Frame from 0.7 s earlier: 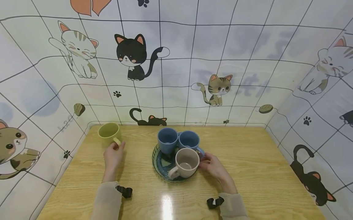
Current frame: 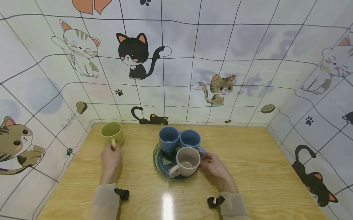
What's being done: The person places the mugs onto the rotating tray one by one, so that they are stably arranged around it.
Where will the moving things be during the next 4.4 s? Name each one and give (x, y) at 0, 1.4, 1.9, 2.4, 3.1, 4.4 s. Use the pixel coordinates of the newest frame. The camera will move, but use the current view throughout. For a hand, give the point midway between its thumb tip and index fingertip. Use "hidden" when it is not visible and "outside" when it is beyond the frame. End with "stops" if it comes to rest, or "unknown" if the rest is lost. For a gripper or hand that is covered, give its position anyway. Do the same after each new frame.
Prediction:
yellow-green mug: (113, 134) (123, 137) (135, 136) (145, 141) (157, 150) (164, 157)
left hand: (120, 146) (114, 146) (124, 144) (133, 147) (145, 151) (152, 153)

